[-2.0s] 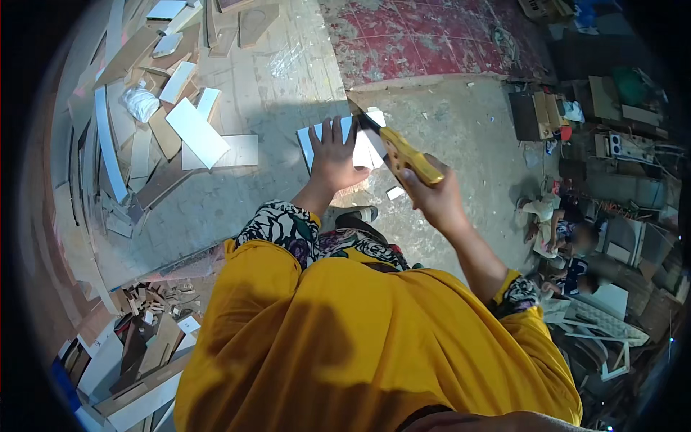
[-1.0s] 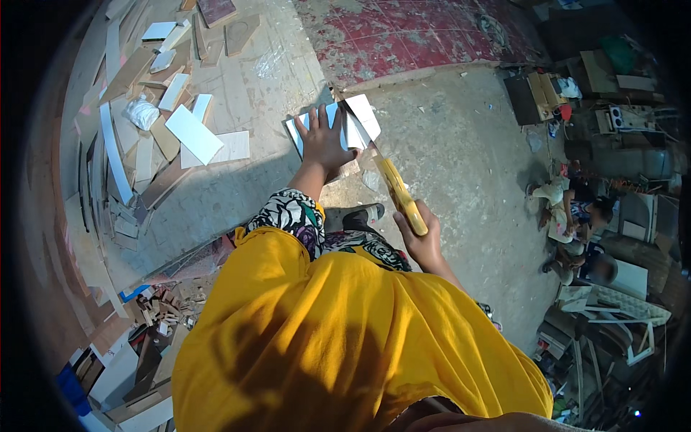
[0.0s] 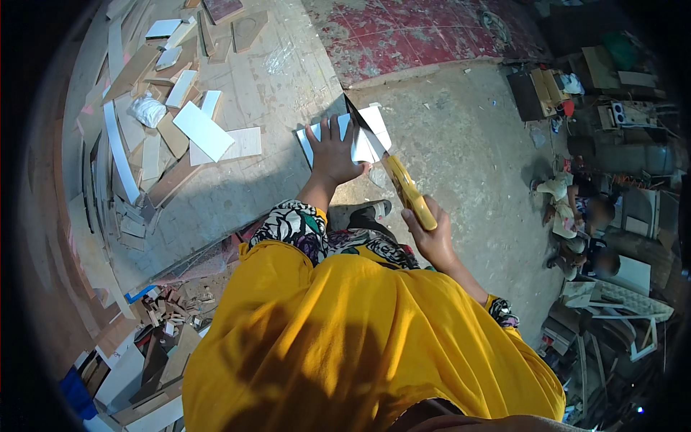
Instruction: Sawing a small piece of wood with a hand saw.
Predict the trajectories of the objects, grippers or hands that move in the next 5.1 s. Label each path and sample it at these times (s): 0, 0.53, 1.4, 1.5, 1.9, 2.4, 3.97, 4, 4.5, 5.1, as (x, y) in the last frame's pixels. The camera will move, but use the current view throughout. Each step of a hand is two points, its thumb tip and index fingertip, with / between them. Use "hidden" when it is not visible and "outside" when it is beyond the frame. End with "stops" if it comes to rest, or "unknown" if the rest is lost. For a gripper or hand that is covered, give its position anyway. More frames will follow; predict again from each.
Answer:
hand saw with yellow handle: (389, 161) (384, 180) (377, 190) (366, 166) (364, 168) (364, 176) (358, 195) (355, 193) (343, 182) (354, 199)
small plywood board with one white face: (350, 139) (347, 139) (344, 138) (343, 136) (339, 131) (328, 129) (317, 135) (315, 133) (309, 128) (317, 134)
left hand: (365, 166)/(350, 122) (362, 162)/(347, 120) (355, 163)/(339, 121) (351, 164)/(337, 122) (332, 158)/(331, 124) (320, 156)/(321, 117) (306, 126)/(305, 108) stops
right hand: (403, 212)/(412, 211) (391, 230)/(399, 229) (384, 235)/(393, 236) (375, 212)/(384, 215) (373, 218)/(380, 219) (370, 226)/(378, 226) (357, 246)/(365, 244) (357, 245)/(366, 242) (346, 230)/(352, 228) (361, 249)/(364, 248)

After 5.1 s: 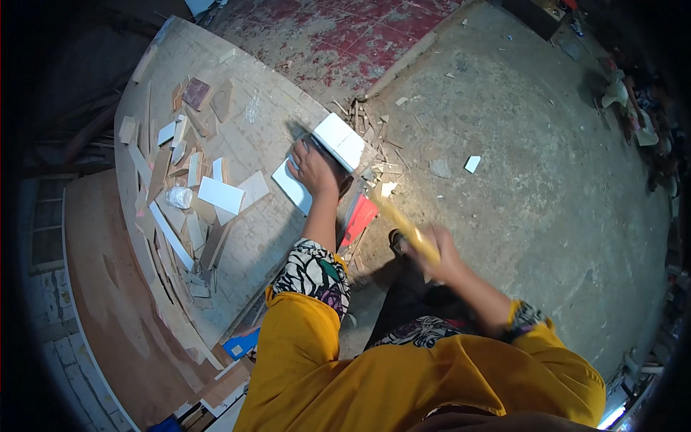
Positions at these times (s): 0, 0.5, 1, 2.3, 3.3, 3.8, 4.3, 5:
hand saw with yellow handle: (375, 198) (368, 190) (351, 183) (383, 217) (376, 205) (377, 202) (368, 190) (373, 185)
left hand: (315, 151)/(306, 140) (306, 153)/(302, 147) (332, 157)/(316, 142) (322, 161)/(315, 149) (307, 155)/(297, 145) (304, 150)/(296, 142) (304, 149)/(298, 140) (301, 141)/(295, 135)
right hand: (405, 250)/(409, 248) (403, 242)/(411, 241) (373, 235)/(384, 231) (407, 268)/(415, 263) (399, 257)/(409, 253) (403, 250)/(411, 248) (392, 240)/(403, 238) (407, 235)/(417, 232)

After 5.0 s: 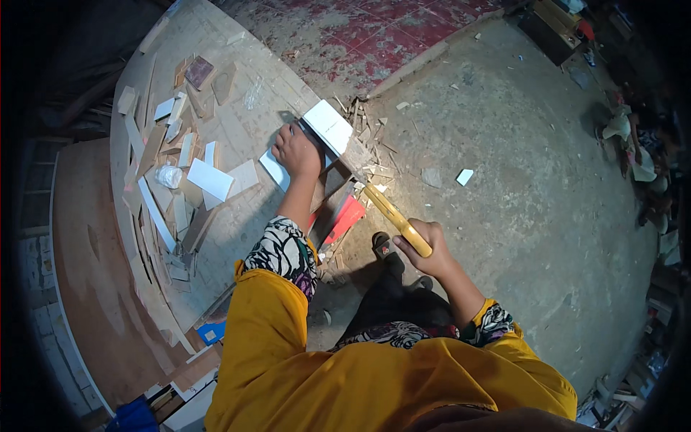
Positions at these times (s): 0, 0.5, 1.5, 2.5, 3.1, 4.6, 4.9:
hand saw with yellow handle: (366, 188) (345, 193) (359, 195) (362, 168) (391, 162) (354, 184) (343, 179)
small plywood board with one white face: (316, 139) (324, 157) (328, 155) (333, 148) (322, 156) stops
left hand: (298, 134)/(294, 127) (309, 154)/(306, 145) (313, 151)/(309, 143) (346, 185)/(315, 135) (311, 142)/(305, 125) (315, 151)/(308, 130) (326, 151)/(314, 129)
right hand: (394, 242)/(404, 241) (365, 244)/(373, 241) (375, 246)/(386, 245) (382, 224)/(391, 226) (406, 230)/(413, 226) (375, 239)/(386, 237) (365, 231)/(377, 229)

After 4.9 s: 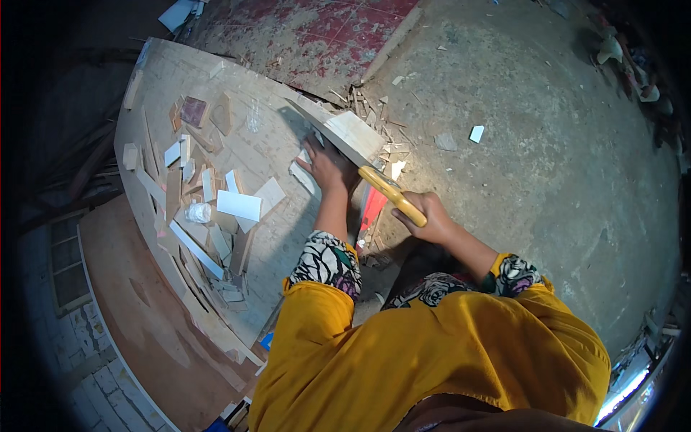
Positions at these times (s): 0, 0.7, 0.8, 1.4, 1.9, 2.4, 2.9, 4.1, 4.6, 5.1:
hand saw with yellow handle: (363, 171) (358, 157) (359, 165) (373, 182) (402, 192) (406, 189) (414, 171) (432, 173) (414, 148) (386, 136)
small plywood board with one white face: (341, 150) (346, 142) (340, 144) (337, 145) (342, 144) (344, 142) (359, 141) (373, 133) (374, 137) (362, 125)
left hand: (341, 146)/(324, 129) (339, 142)/(329, 124) (330, 148)/(320, 130) (323, 150)/(313, 135) (328, 142)/(316, 128) (335, 140)/(318, 127) (357, 138)/(330, 126) (366, 134)/(346, 118) (368, 133)/(347, 116) (361, 121)/(332, 109)
right hand: (395, 213)/(405, 209) (387, 201)/(398, 197) (390, 212)/(402, 208) (401, 225)/(406, 217) (428, 236)/(436, 232) (434, 231)/(446, 230) (446, 224)/(461, 225) (463, 225)/(477, 224) (457, 194)/(469, 193) (433, 189)/(443, 183)

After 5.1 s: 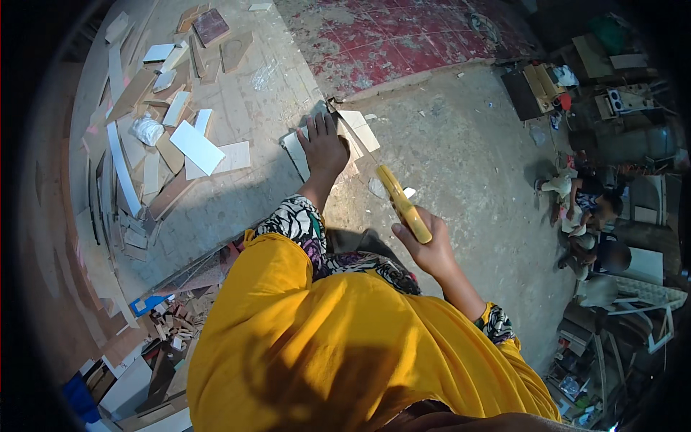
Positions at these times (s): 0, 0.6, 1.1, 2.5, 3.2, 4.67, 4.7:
hand saw with yellow handle: (381, 170) (385, 151) (351, 115) (374, 132) (354, 115) (367, 120) (368, 121)
small plywood board with one white face: (340, 140) (334, 148) (342, 146) (345, 159) (330, 154) (334, 146) (334, 146)
left hand: (341, 137)/(326, 113) (338, 142)/(325, 122) (346, 138)/(336, 119) (339, 141)/(334, 120) (344, 171)/(331, 123) (346, 163)/(339, 117) (346, 165)/(340, 118)
right hand: (396, 227)/(404, 226) (409, 199)/(415, 194) (357, 144)/(362, 141) (383, 154)/(386, 153) (367, 148)/(373, 148) (376, 155)/(386, 154) (379, 157)/(387, 157)

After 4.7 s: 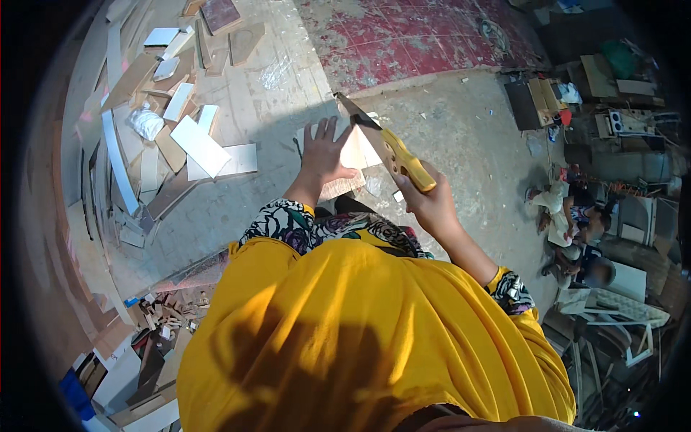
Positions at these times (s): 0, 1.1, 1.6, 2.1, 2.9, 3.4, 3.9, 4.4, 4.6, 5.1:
hand saw with yellow handle: (385, 140) (382, 157) (383, 164) (388, 169) (374, 137) (371, 149) (388, 182) (374, 199) stops
left hand: (352, 173)/(350, 125) (347, 167)/(344, 120) (351, 187)/(349, 139) (351, 178)/(347, 130) (355, 186)/(353, 140) (357, 175)/(342, 132) (343, 176)/(340, 133) (343, 165)/(335, 133) (326, 125)/(324, 119) (326, 111)/(326, 109)
right hand: (394, 179)/(401, 178) (390, 206)/(397, 203) (395, 216)/(406, 192) (398, 222)/(407, 207) (385, 176)/(393, 160) (381, 198)/(388, 204) (401, 230)/(409, 237) (381, 251)/(393, 252) stops

